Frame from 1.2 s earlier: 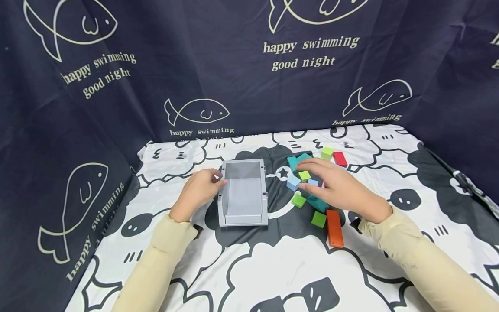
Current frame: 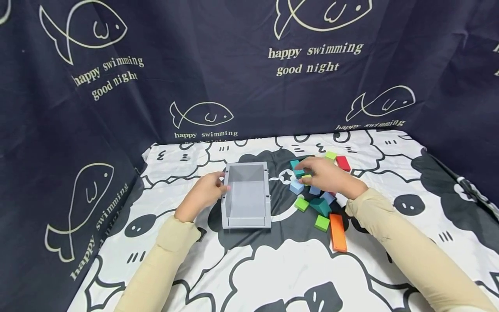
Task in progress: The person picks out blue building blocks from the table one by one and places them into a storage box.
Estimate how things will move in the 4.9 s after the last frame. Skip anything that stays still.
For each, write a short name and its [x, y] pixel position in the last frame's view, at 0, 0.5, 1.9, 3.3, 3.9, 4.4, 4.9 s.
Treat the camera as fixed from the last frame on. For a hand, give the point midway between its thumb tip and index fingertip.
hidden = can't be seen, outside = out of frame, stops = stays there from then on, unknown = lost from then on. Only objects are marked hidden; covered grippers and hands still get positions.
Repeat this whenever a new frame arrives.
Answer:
light blue cube block: [296, 186] [295, 186] [293, 182] [264, 167] [251, 174] [246, 178] [244, 183]
right hand: [302, 176] [297, 186] [297, 182] [267, 167] [253, 174] [247, 178] [249, 185]

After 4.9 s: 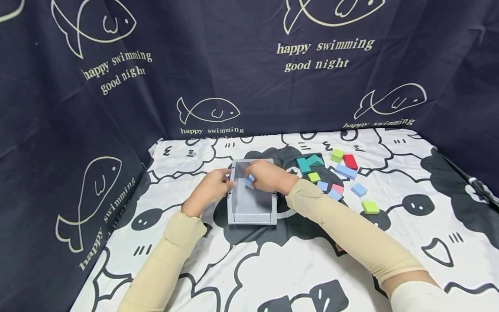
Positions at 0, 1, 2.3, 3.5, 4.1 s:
right hand: [255, 182] [253, 182] [283, 161] [321, 187] [321, 188]

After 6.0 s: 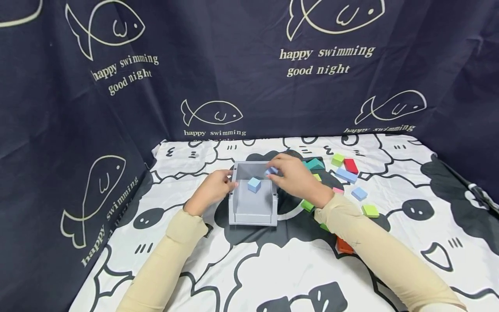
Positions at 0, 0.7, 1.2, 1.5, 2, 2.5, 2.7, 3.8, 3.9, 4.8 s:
small light blue block: [271, 172] [248, 190] [247, 199] stops
right hand: [269, 173] [247, 194] [251, 201] [253, 202] [252, 202] [248, 199] [248, 197] [297, 168] [302, 167] [340, 161]

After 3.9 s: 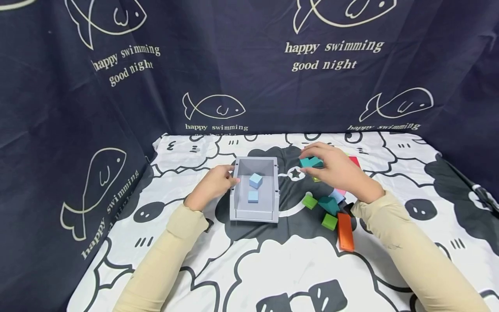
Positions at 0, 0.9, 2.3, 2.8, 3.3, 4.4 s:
long light blue block: [350, 174] [350, 174] [347, 176] [347, 177] [348, 177] [332, 156]
right hand: [306, 165] [345, 159] [352, 178] [353, 179] [353, 179] [336, 155]

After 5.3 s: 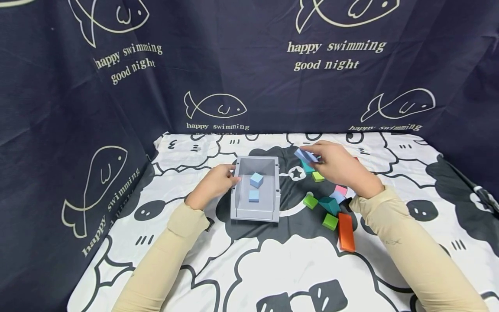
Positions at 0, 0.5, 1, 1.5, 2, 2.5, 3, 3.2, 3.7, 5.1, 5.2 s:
long light blue block: [306, 157] [281, 166] [262, 176] [255, 190] [253, 201] [254, 204] stops
right hand: [311, 155] [285, 165] [265, 177] [260, 190] [258, 202] [262, 204] [263, 204] [263, 204] [263, 204] [293, 184] [298, 182]

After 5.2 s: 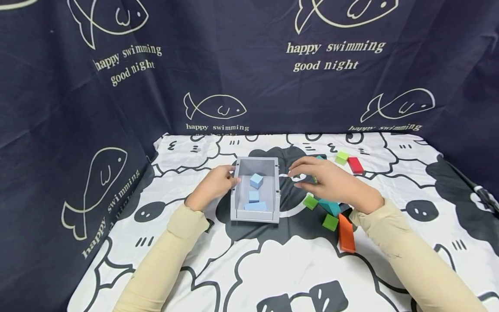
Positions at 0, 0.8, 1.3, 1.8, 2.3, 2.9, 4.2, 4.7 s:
small light blue block: [363, 192] [363, 192] [363, 192] [363, 192] [360, 190] [360, 191] [359, 185] [358, 178]
right hand: [298, 183] [329, 171] [350, 171] [361, 186] [363, 193] [364, 194] [366, 187] [365, 179]

